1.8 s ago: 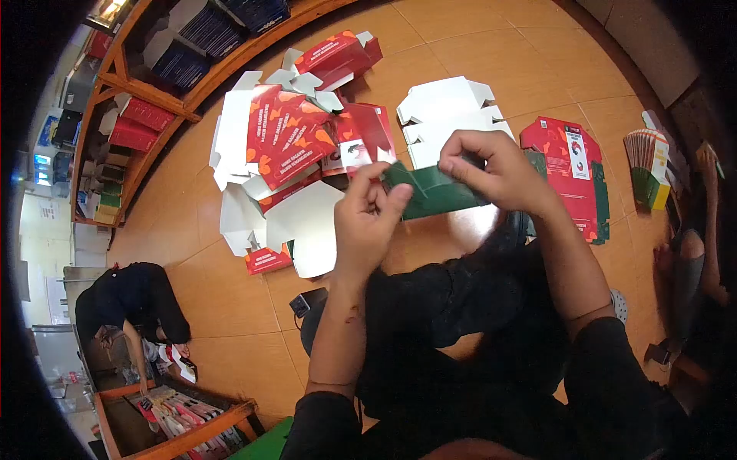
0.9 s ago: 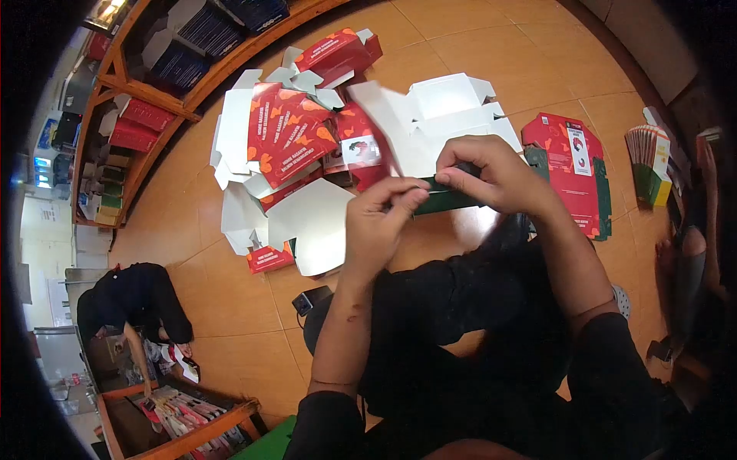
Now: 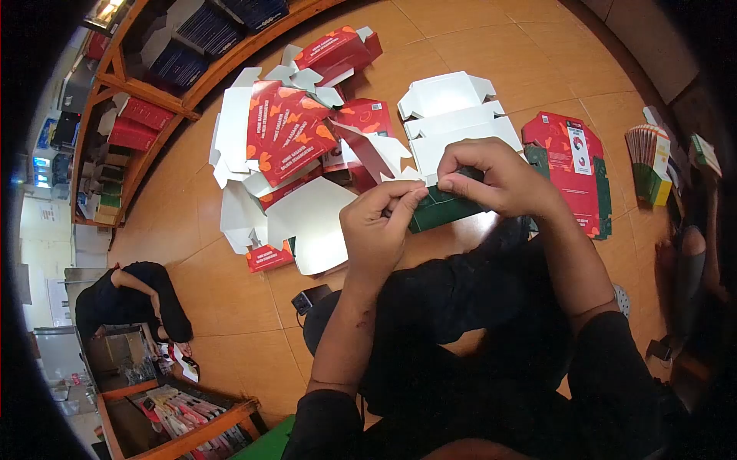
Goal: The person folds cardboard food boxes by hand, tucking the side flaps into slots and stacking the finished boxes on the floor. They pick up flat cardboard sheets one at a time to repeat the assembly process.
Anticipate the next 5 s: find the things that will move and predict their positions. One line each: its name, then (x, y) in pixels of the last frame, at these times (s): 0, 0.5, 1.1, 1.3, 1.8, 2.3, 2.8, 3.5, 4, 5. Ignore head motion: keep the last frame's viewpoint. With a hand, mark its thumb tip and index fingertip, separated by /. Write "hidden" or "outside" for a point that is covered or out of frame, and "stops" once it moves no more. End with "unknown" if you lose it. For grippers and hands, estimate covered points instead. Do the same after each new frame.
red and green cardboard food box: (420, 182) (422, 189) (421, 189) (420, 189) (429, 152) (438, 177) (451, 215) (451, 226) (448, 226) (459, 221)
left hand: (419, 192)/(418, 184) (422, 196)/(421, 185) (416, 192)/(413, 193) (418, 193)/(415, 192) (352, 162)/(363, 161) (393, 175)/(395, 178) (434, 194)/(425, 196) (434, 216)/(424, 209) (438, 215)/(429, 209) (450, 218)/(444, 230)
right hand: (446, 185)/(451, 183) (444, 187)/(449, 186) (444, 185)/(445, 183) (444, 184)/(445, 182) (486, 152)/(494, 151) (484, 173)/(456, 174) (447, 201)/(450, 201) (452, 213)/(433, 197) (447, 222)/(427, 200) (453, 205)/(431, 187)

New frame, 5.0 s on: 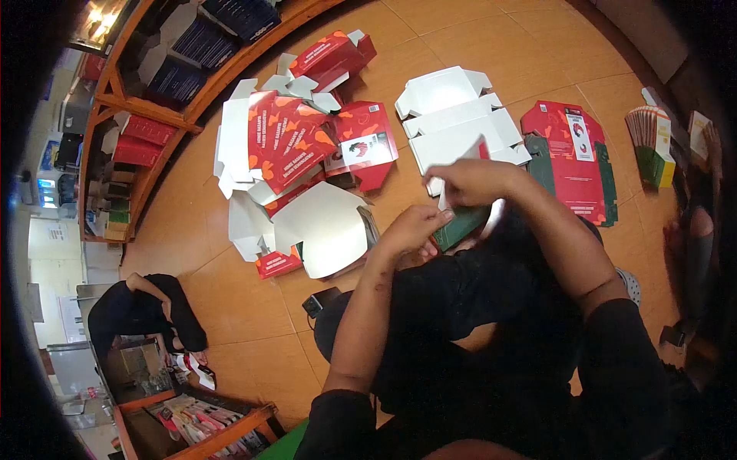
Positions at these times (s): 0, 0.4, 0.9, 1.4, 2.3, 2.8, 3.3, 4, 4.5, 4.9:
red and green cardboard food box: (461, 216) (421, 162) (415, 168) (400, 146) (401, 184) (370, 169) (304, 237) (298, 229) stops
red and green cardboard food box: (457, 122) (457, 122) (457, 122) (457, 122) (457, 122) (457, 122) (457, 122) (457, 122) (457, 122) (387, 109)
left hand: (452, 214)/(447, 226) (393, 172)/(395, 179) (402, 178)/(401, 186) (407, 182)/(400, 183) (362, 171)/(359, 148) (323, 167)/(319, 169) (416, 269)/(379, 263) (272, 213)/(263, 201) (285, 205)/(280, 192) (347, 178)/(327, 160)
right hand: (453, 201)/(431, 184) (453, 116)/(448, 109) (431, 139)/(435, 135) (423, 163)/(420, 150) (450, 129)/(430, 127) (435, 142)/(436, 129) (360, 202)/(355, 193) (451, 192)/(440, 174) (446, 190)/(439, 171) (443, 107)/(435, 103)

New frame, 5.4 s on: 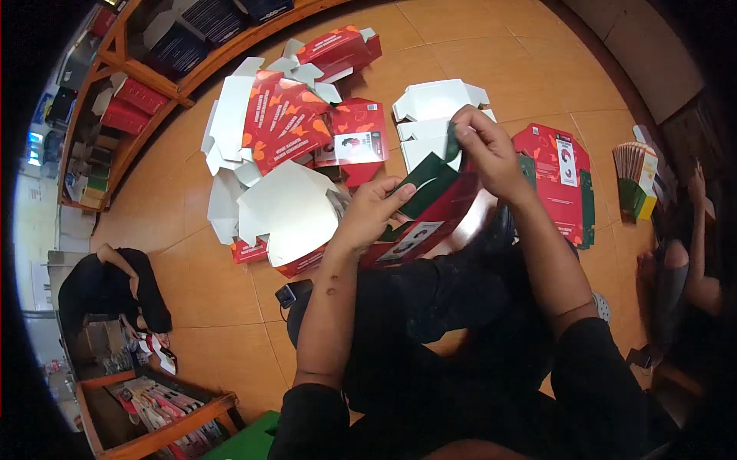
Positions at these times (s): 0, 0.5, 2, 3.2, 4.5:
red and green cardboard food box: (428, 207) (446, 216) (436, 182) (427, 180) (432, 185)
left hand: (413, 186)/(420, 192) (419, 196)/(424, 208) (402, 182)/(401, 191) (416, 184)/(403, 186) (421, 183)/(415, 174)
right hand: (460, 128)/(455, 136) (437, 151)/(440, 152) (475, 145)/(482, 162) (443, 183)/(453, 188) (441, 178)/(447, 184)

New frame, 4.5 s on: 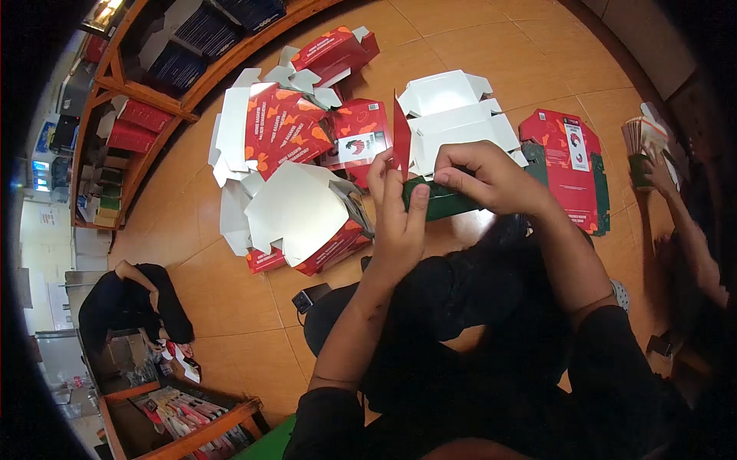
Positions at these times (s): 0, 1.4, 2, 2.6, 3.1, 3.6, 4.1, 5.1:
red and green cardboard food box: (433, 184) (396, 149) (423, 132) (455, 209) (456, 215) (456, 221) (461, 219) (463, 223)
left hand: (421, 184)/(415, 175) (380, 171)/(378, 175) (347, 162)/(367, 161) (421, 186)/(423, 186) (436, 195)/(423, 191) (445, 210)/(434, 202) (443, 205)/(439, 203) (456, 216)/(451, 218)
right hand: (440, 177)/(448, 182) (450, 145)/(453, 125) (489, 121)/(489, 113) (462, 206)/(463, 196) (453, 206)/(466, 210) (456, 215)/(460, 211) (459, 217)/(465, 211) (469, 216)/(450, 201)

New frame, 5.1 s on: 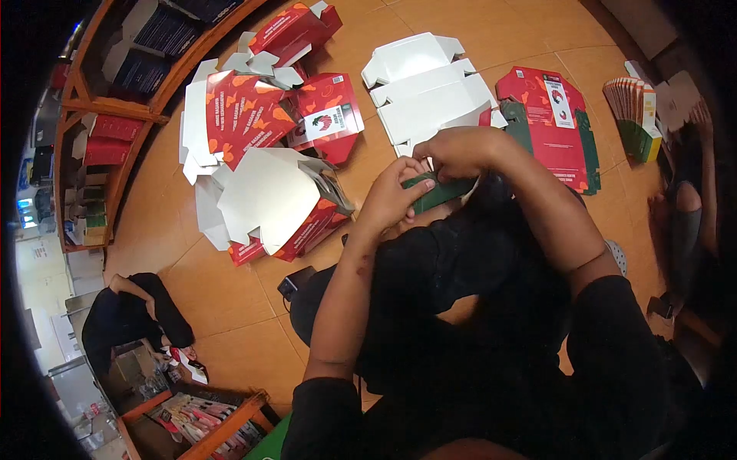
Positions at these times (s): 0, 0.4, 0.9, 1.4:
red and green cardboard food box: (441, 190) (402, 136) (382, 130) (391, 131)
left hand: (432, 183)/(427, 186) (379, 150)/(378, 164) (357, 142)/(357, 152) (385, 154)/(382, 161)
right hand: (446, 182)/(425, 168) (465, 54)/(466, 71) (417, 79)/(421, 70) (412, 101)/(418, 94)

